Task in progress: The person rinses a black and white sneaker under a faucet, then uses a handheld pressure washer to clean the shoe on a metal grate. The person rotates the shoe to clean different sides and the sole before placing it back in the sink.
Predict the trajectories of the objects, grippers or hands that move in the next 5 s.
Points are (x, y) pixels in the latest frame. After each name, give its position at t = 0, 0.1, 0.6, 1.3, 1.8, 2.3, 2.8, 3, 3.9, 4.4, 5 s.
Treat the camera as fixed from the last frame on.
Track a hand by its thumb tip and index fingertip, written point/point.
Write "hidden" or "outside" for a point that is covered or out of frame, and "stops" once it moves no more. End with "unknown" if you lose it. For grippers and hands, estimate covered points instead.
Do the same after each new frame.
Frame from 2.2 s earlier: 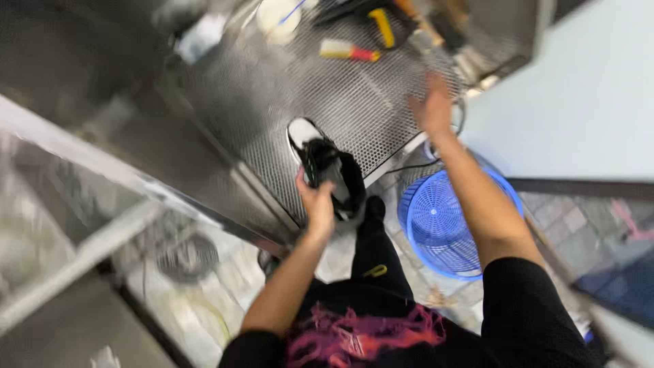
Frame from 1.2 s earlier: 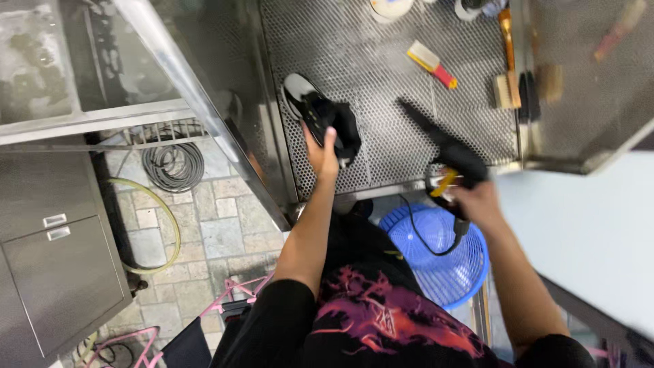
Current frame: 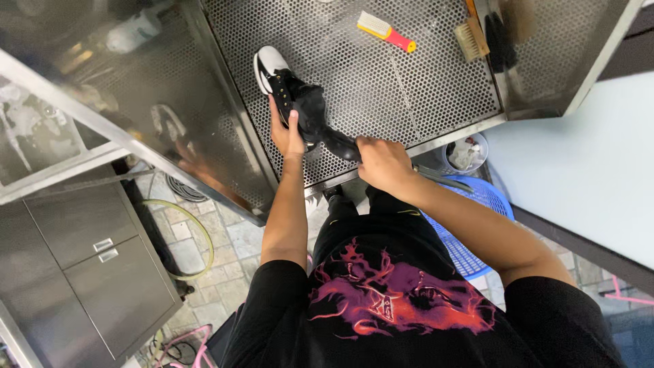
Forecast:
black and white sneaker: (289, 98) (290, 98) (287, 93) (289, 88) (291, 87) (294, 93) (292, 67) (290, 60) (271, 30) (266, 50) (268, 69)
black spray gun with yellow trigger: (342, 145) (340, 143) (335, 133) (317, 110) (318, 106) (329, 99) (337, 93) (335, 85) (387, 103) (358, 130) (372, 120)
left hand: (295, 109)/(269, 95) (294, 107)/(269, 93) (291, 101)/(268, 89) (281, 91)/(268, 83) (297, 92)/(272, 83) (275, 94)/(284, 90) (287, 89)/(290, 72) (284, 83)/(293, 67) (284, 67)/(252, 39) (264, 63)/(243, 54) (254, 76)/(252, 67)
right hand: (362, 164)/(363, 151) (358, 163)/(361, 150) (354, 155)/(355, 137) (336, 129)/(335, 113) (338, 118)/(338, 102) (344, 117)/(342, 100) (351, 110)/(350, 93) (353, 102)/(351, 84) (394, 130)/(394, 121) (382, 146)/(378, 132) (387, 138)/(389, 131)

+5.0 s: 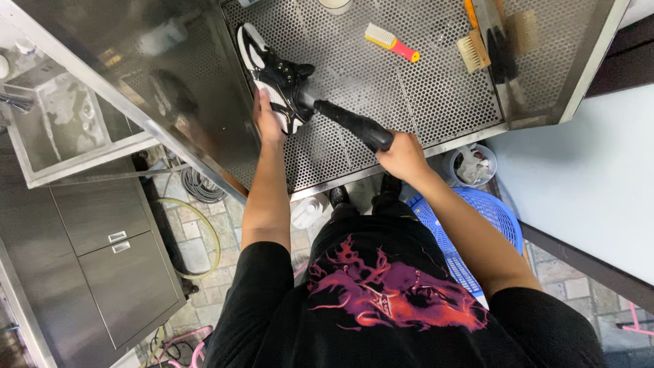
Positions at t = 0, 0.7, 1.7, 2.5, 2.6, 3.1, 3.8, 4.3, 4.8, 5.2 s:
black and white sneaker: (274, 79) (283, 90) (303, 99) (291, 90) (287, 81) (287, 74) (293, 72) (289, 67) (300, 63) (298, 81)
black spray gun with yellow trigger: (366, 130) (349, 111) (336, 125) (340, 109) (344, 104) (344, 102) (346, 102) (359, 96) (364, 104) (360, 114)
left hand: (260, 84)/(260, 76) (274, 100)/(288, 87) (291, 111)/(311, 102) (283, 109)/(295, 95) (281, 104)/(291, 89) (283, 99)/(286, 81) (288, 97)/(282, 78) (287, 86)/(265, 60) (290, 78)/(274, 41) (288, 101)/(272, 75)
right hand: (380, 149)/(383, 142) (360, 130)/(361, 122) (355, 134)/(353, 120) (353, 121)/(353, 110) (354, 115)/(355, 107) (353, 114)/(355, 106) (357, 114)/(358, 106) (364, 115)/(364, 107) (377, 127)/(364, 120) (376, 137)/(363, 129)

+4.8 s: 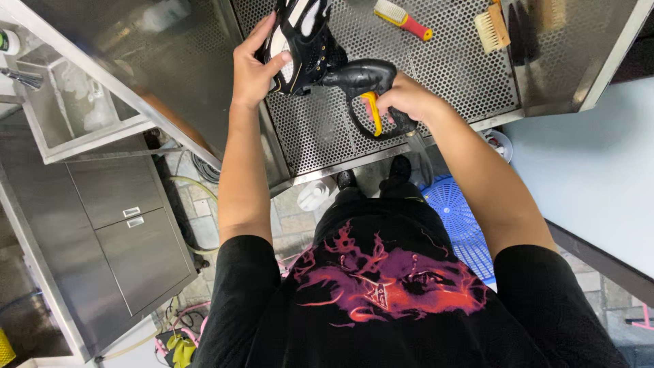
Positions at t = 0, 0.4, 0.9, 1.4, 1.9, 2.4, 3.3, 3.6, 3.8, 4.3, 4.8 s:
black and white sneaker: (301, 39) (300, 59) (302, 70) (302, 77) (305, 84) (305, 86) (313, 92) (312, 92) (305, 89) (304, 90) (309, 43)
black spray gun with yellow trigger: (368, 84) (364, 95) (367, 103) (359, 111) (357, 115) (357, 111) (343, 113) (344, 111) (349, 109) (357, 117) (382, 112)
left hand: (291, 56)/(273, 15) (290, 80)/(274, 52) (289, 87)/(281, 68) (291, 94)/(291, 78) (291, 100)/(300, 92) (294, 100)/(308, 95) (301, 104)/(319, 93) (300, 103)/(321, 94) (296, 102)/(320, 95) (295, 102)/(312, 94) (306, 74)/(285, 48)
right hand: (380, 109)/(367, 101) (380, 120)/(367, 111) (387, 128)/(372, 118) (379, 135)/(367, 128) (381, 136)/(372, 132) (381, 129)/(387, 130) (371, 117)/(374, 112) (375, 117)/(378, 113) (377, 117)/(379, 111) (385, 129)/(382, 121) (392, 133)/(395, 126)

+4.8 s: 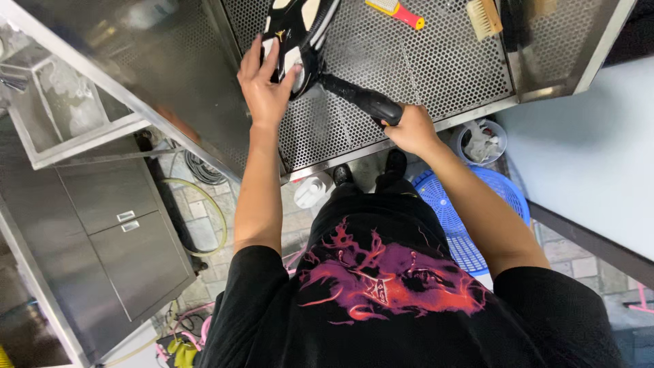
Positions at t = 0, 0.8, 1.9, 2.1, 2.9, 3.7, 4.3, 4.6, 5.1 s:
black and white sneaker: (298, 36) (296, 101) (313, 91) (311, 91) (315, 89) (314, 93) stops
black spray gun with yellow trigger: (375, 104) (344, 138) (351, 102) (360, 97) (355, 84) (352, 116) (357, 118) (346, 116) (347, 116)
left hand: (296, 67)/(274, 42) (303, 110)/(286, 84) (297, 63)/(294, 73) (300, 61)/(297, 72) (304, 57)/(303, 69) (303, 81)/(299, 78) (300, 82)/(300, 90) (306, 86)/(305, 85) (268, 67)/(260, 66)
right hand: (386, 125)/(388, 118) (363, 154)/(365, 145) (380, 125)/(388, 117) (382, 114)/(390, 103) (378, 101)/(388, 91) (371, 139)/(371, 130) (370, 135)/(373, 129) (358, 133)/(361, 125) (355, 131)/(359, 128)

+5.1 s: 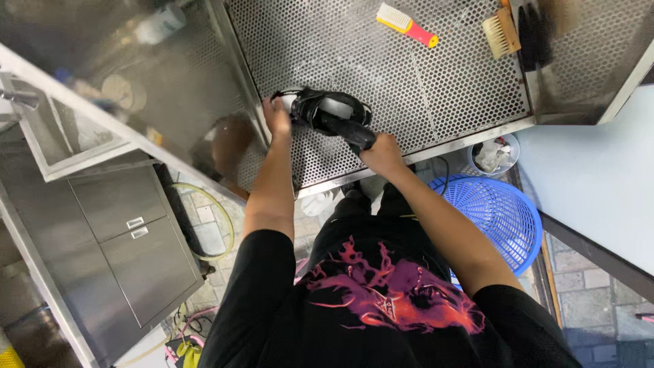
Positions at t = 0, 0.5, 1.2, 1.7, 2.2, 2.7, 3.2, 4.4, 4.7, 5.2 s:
black and white sneaker: (323, 110) (319, 111) (312, 94) (292, 84) (300, 91) (308, 92) (314, 114) (319, 87) (314, 85) (310, 89)
black spray gun with yellow trigger: (355, 133) (369, 127) (369, 112) (373, 103) (431, 114) (418, 141) (429, 145) (374, 86) (348, 73) (328, 70)
left hand: (275, 83)/(266, 82) (257, 91)/(269, 82) (245, 94)/(257, 79) (245, 70)/(236, 60) (295, 81)/(274, 65) (313, 113)/(307, 85) (306, 56)/(298, 64) (285, 92)/(305, 72) stops
right hand: (363, 148)/(367, 144) (375, 147)/(370, 139) (375, 132)/(370, 124) (378, 128)/(374, 119) (435, 139)/(438, 133) (426, 163)/(429, 154) (431, 173)/(434, 163) (411, 101)/(409, 89) (385, 69)/(378, 58) (368, 55)/(361, 48)

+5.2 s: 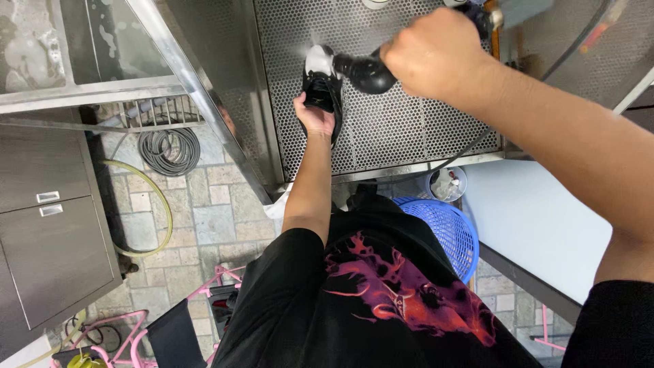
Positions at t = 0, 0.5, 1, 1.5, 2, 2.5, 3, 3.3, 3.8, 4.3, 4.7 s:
black and white sneaker: (322, 90) (323, 87) (322, 88) (322, 89) (322, 89) (322, 88) (322, 87) (323, 89) (313, 95) (308, 98) (307, 99)
black spray gun with yellow trigger: (373, 73) (370, 65) (376, 52) (386, 74) (381, 94) (374, 60) (366, 32) (369, 42) (408, 76) (406, 81) (404, 69)
left hand: (301, 88)/(315, 73) (301, 86)/(314, 70) (303, 88)/(314, 71) (303, 86)/(317, 69) (301, 86)/(314, 70) (296, 82)/(315, 66) (297, 82)/(314, 68) (298, 84)/(315, 68) (259, 93)/(299, 72) (253, 93)/(280, 85) (257, 93)/(285, 86)
right hand: (413, 69)/(409, 61) (412, 51)/(406, 42) (414, 40)/(403, 25) (418, 47)/(421, 43) (404, 62)/(415, 61) (408, 36)/(416, 32) (397, 11)/(395, 3) (406, 14)/(402, 7) (451, 91)/(443, 78) (441, 101)/(438, 89) (438, 91)/(432, 78)

